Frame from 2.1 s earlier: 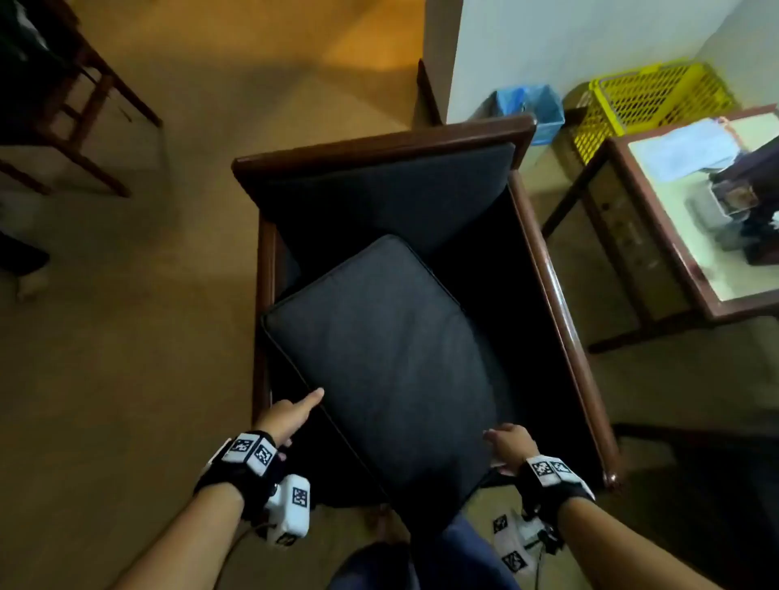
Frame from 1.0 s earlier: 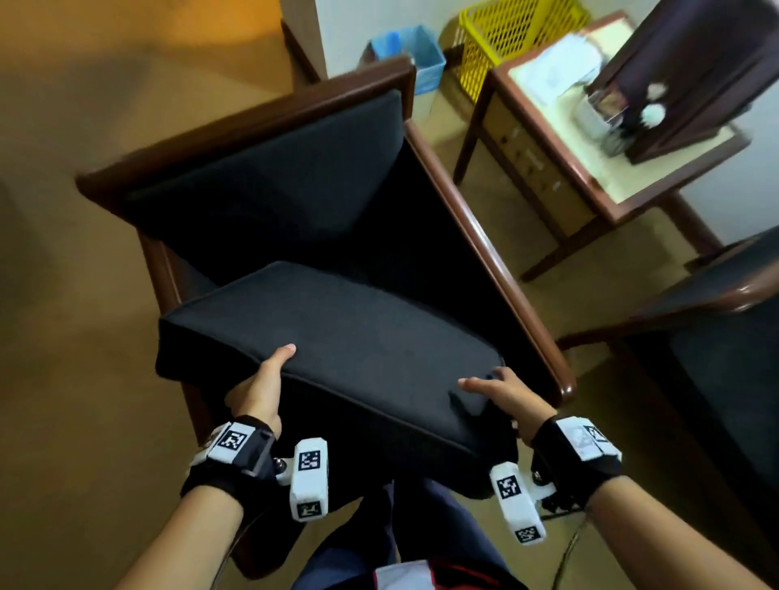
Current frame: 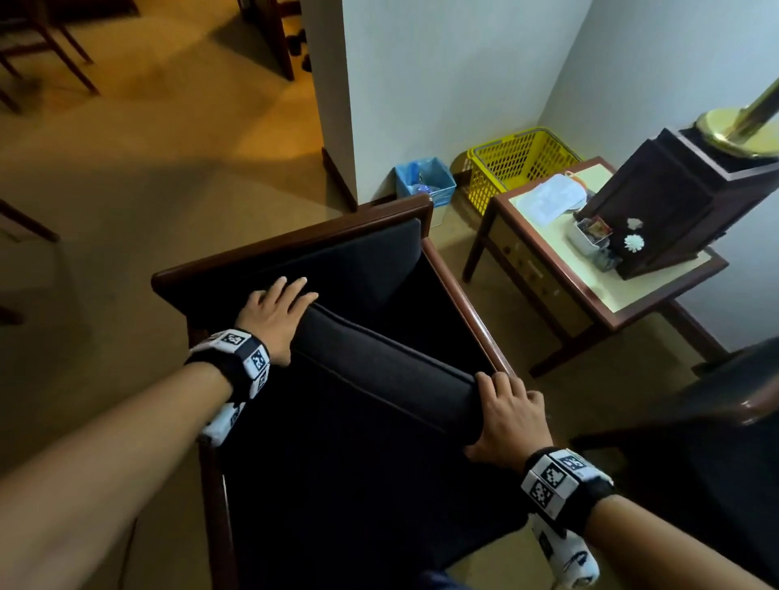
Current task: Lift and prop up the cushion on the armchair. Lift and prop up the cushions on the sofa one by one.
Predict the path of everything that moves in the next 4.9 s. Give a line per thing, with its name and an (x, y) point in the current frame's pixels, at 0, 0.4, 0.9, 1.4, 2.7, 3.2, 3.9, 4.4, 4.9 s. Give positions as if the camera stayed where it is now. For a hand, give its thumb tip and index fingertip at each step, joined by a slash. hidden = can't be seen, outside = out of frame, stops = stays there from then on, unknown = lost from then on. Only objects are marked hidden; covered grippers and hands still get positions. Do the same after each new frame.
dark gray cushion: (371, 408) (377, 423) (327, 358) (330, 332) (315, 303) hidden hidden hidden hidden
left hand: (288, 360)/(311, 290) (270, 398)/(283, 352) (222, 379)/(209, 334) (237, 374)/(180, 351) unknown
right hand: (461, 451)/(476, 375) (467, 450)/(459, 379) (437, 329)/(414, 279) (422, 316)/(434, 262) unknown

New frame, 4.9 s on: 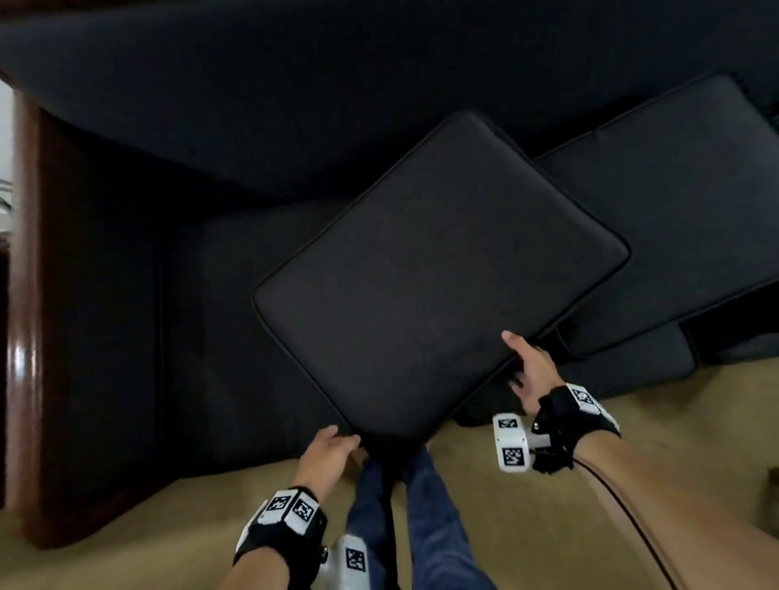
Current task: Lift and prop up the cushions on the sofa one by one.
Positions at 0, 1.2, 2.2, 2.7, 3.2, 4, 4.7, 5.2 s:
dark gray cushion: (438, 277) (319, 260) (327, 278) (301, 214) (261, 150) (261, 131) stops
left hand: (359, 438)/(341, 433) (67, 359)/(35, 258) (7, 255)/(75, 289) outside outside unknown
right hand: (498, 331)/(509, 341) (305, 253)/(319, 263) (460, 97)/(507, 131) (427, 28)/(465, 87) (350, 38)/(434, 39) unknown

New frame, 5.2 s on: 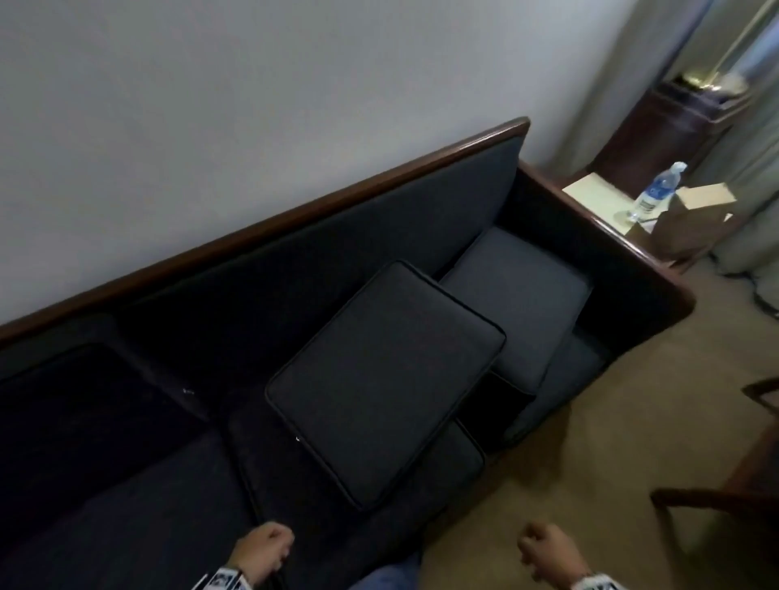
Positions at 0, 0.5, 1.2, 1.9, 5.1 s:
dark gray cushion: (385, 380) (392, 359) (394, 366) (352, 382) (261, 330)

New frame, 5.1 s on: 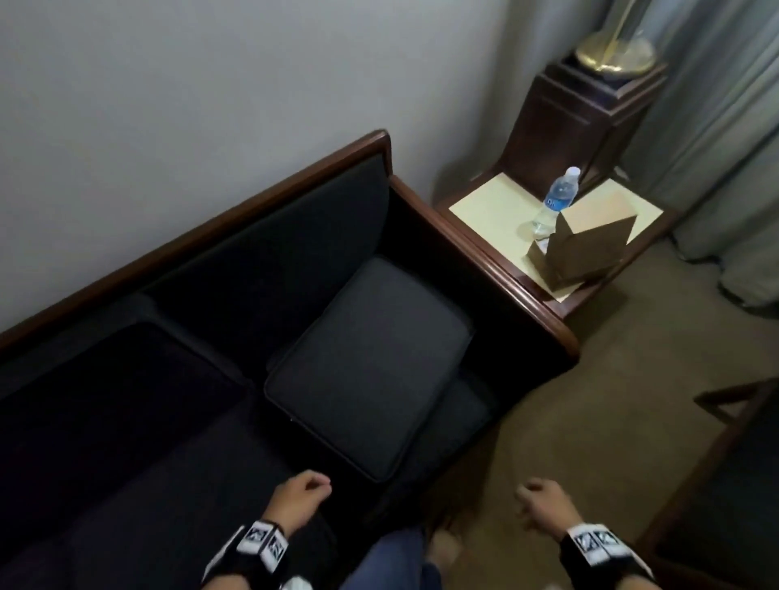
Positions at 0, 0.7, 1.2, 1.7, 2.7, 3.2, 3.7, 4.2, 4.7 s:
dark gray cushion: (369, 365) (369, 365) (368, 341) (375, 335) (359, 298) (335, 282) (316, 248) stops

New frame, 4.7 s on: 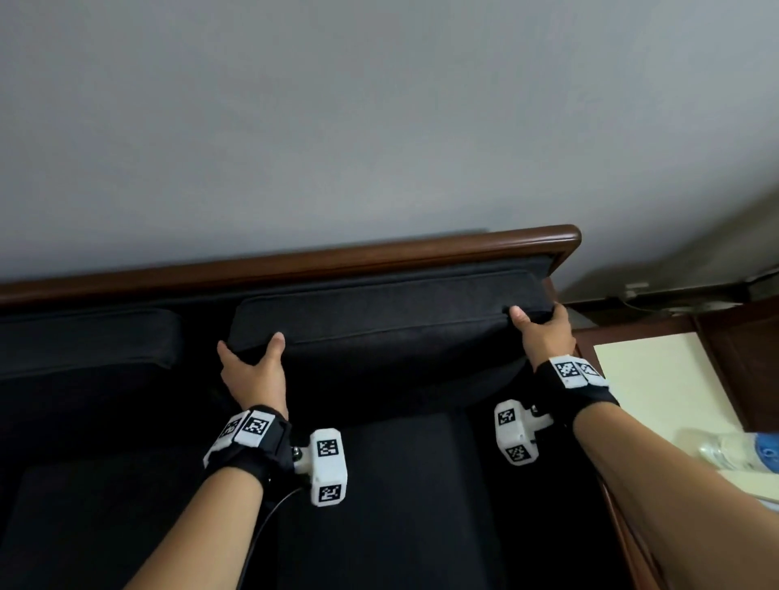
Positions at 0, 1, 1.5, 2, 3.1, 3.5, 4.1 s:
dark gray cushion: (85, 377) (85, 377) (77, 376) (101, 372) (106, 379) stops
dark gray cushion: (392, 341) (371, 350) stops
left hand: (278, 336)/(224, 342) outside outside outside outside outside outside
right hand: (514, 305)/(544, 304) (158, 436)/(171, 414) (111, 341)/(192, 329) (145, 337)/(210, 333) (38, 536)/(51, 543) outside outside

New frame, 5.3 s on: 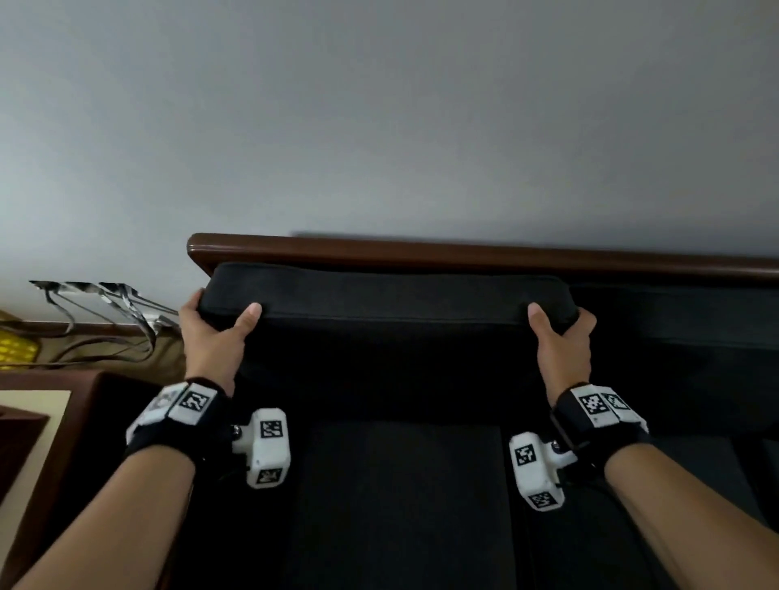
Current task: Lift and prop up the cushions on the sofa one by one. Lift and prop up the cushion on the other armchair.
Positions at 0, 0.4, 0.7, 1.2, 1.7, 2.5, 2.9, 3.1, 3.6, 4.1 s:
dark gray cushion: (387, 341) (391, 343) (385, 360) (385, 360) hidden hidden hidden hidden hidden hidden
left hand: (257, 297)/(210, 286) (262, 308)/(226, 294) unknown
right hand: (534, 305)/(566, 308) (548, 330)/(591, 325) unknown

